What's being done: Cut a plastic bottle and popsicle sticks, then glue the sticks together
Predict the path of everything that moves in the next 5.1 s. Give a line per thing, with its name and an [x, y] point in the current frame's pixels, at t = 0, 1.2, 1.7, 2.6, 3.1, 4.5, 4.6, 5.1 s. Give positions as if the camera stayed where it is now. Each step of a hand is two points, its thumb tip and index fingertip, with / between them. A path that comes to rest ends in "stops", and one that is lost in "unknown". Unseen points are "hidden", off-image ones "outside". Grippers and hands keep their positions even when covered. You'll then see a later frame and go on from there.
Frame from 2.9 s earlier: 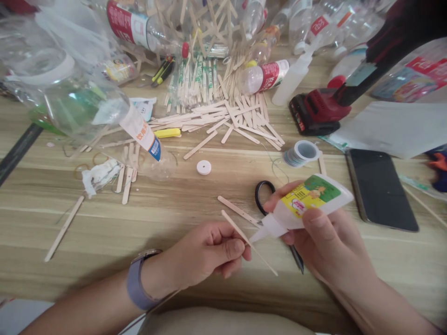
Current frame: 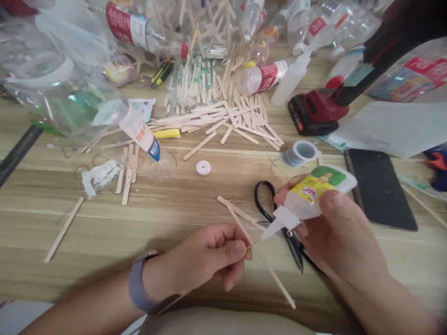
glue bottle with yellow-green label: [312, 195] [303, 202] [303, 200] [316, 194] [317, 197] [327, 193] [328, 193] [332, 192]
wooden skewer with popsicle stick crosspiece: [253, 245] [250, 246] [251, 247] [254, 240] [256, 239] [260, 233] stops
left hand: [254, 241]/[246, 259] [253, 244]/[245, 257] [255, 242]/[246, 263] [254, 247]/[237, 251] [256, 242]/[246, 263] [256, 241]/[243, 259] stops
right hand: [322, 188]/[291, 188] [308, 205]/[280, 196] [308, 200]/[279, 190] [322, 193]/[292, 183] [323, 195]/[289, 187] [338, 192]/[303, 183] [340, 190]/[302, 182] [345, 191]/[306, 182]

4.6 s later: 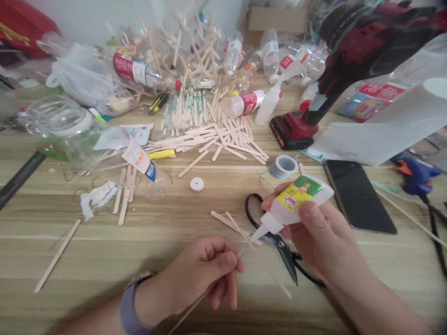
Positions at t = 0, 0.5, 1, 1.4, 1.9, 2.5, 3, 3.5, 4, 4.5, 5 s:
glue bottle with yellow-green label: [296, 203] [298, 201] [305, 196] [302, 197] [314, 199] [296, 202] [289, 204] stops
left hand: [244, 251]/[236, 272] [244, 251]/[236, 269] [245, 253]/[237, 271] [244, 256]/[235, 270] [242, 256]/[232, 263] [240, 255]/[231, 262] [243, 256]/[236, 271] [242, 254]/[238, 277] [242, 251]/[239, 267] [242, 252]/[237, 276] [240, 253]/[237, 259]
right hand: [303, 200]/[278, 194] [305, 200]/[279, 194] [314, 192]/[285, 187] [311, 194]/[282, 188] [323, 199]/[294, 192] [299, 195]/[278, 205] [294, 195]/[268, 204] [291, 196]/[268, 208] [290, 197]/[269, 200] [291, 199]/[271, 200] [292, 198]/[272, 205]

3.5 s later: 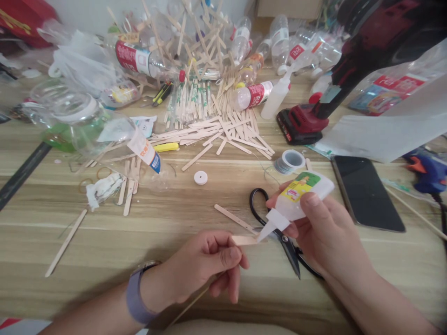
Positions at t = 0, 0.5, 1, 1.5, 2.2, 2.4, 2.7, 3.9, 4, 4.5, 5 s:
left hand: [247, 246]/[242, 269] [247, 244]/[243, 259] [247, 245]/[241, 268] [245, 245]/[242, 251] [245, 244]/[242, 263] [245, 244]/[243, 263] [247, 243]/[241, 263] [242, 240]/[241, 260] [243, 241]/[240, 261] [243, 240]/[240, 264] [245, 243]/[242, 265]
right hand: [301, 190]/[275, 202] [299, 191]/[275, 194] [300, 193]/[278, 194] [302, 192]/[279, 199] [307, 190]/[282, 196] [304, 191]/[280, 197] [307, 190]/[282, 197] [305, 194]/[283, 192] [306, 197]/[282, 197] [310, 203]/[279, 202] [311, 200]/[280, 199]

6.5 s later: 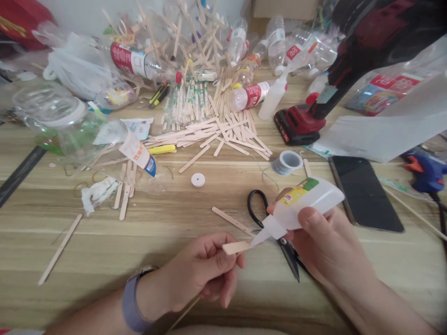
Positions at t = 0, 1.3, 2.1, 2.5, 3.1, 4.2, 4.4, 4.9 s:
glue bottle with yellow-green label: [303, 206] [303, 206] [305, 205] [305, 208] [305, 208] [315, 207] [309, 210] [314, 205]
wooden skewer with popsicle stick crosspiece: [243, 247] [249, 249] [253, 264] [252, 260] [248, 263] [246, 258] [247, 259] [250, 257]
left hand: [242, 250]/[238, 268] [242, 248]/[236, 273] [248, 257]/[242, 285] [247, 258]/[239, 283] [246, 268]/[239, 280] [247, 264]/[242, 278] [244, 263]/[239, 279] [244, 264]/[234, 273]
right hand: [302, 207]/[279, 210] [304, 207]/[279, 209] [317, 214]/[282, 206] [315, 218]/[284, 209] [311, 216]/[283, 211] [316, 215]/[286, 211] [311, 220]/[283, 218] [310, 210]/[288, 209]

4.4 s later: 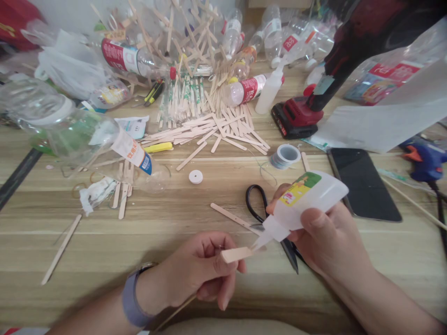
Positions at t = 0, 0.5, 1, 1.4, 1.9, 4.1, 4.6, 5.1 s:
glue bottle with yellow-green label: [305, 202] [310, 197] [305, 203] [308, 201] [309, 205] [250, 163] stops
wooden skewer with popsicle stick crosspiece: [245, 253] [248, 251] [247, 248] [246, 249] [247, 249] [229, 219] [225, 219] [224, 216]
left hand: [242, 257]/[238, 272] [241, 258]/[233, 267] [240, 258]/[230, 260] [240, 261]/[232, 263] [243, 258]/[231, 264] [233, 234]/[221, 234] [230, 232]/[218, 232] [227, 227]/[222, 230]
right hand: [306, 211]/[279, 211] [305, 202]/[285, 202] [303, 200]/[283, 217] [301, 203]/[282, 215] [304, 208]/[279, 220] unknown

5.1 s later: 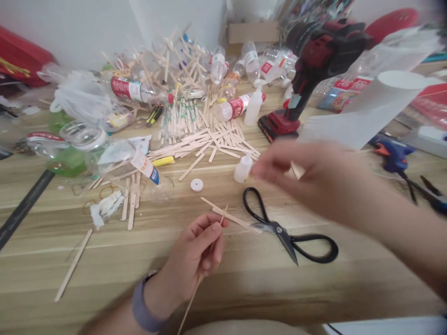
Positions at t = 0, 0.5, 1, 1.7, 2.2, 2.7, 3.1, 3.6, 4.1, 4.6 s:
wooden skewer with popsicle stick crosspiece: [225, 214] [235, 225] [240, 225] [233, 221] [233, 222] [234, 222] [234, 222] [236, 226] [239, 236] [241, 241]
popsicle stick with drilled hole: [233, 219] [233, 219] [243, 193] [237, 209] [234, 210] [235, 210] [236, 210] [236, 217] [238, 229] [240, 234]
left hand: [227, 222]/[224, 229] [236, 231]/[230, 241] [242, 225]/[245, 239] [234, 219]/[229, 237] [236, 220]/[230, 238] [234, 220]/[232, 237] [234, 219]/[232, 238] [234, 221]/[234, 241] [239, 230]/[235, 248] [242, 234]/[233, 254]

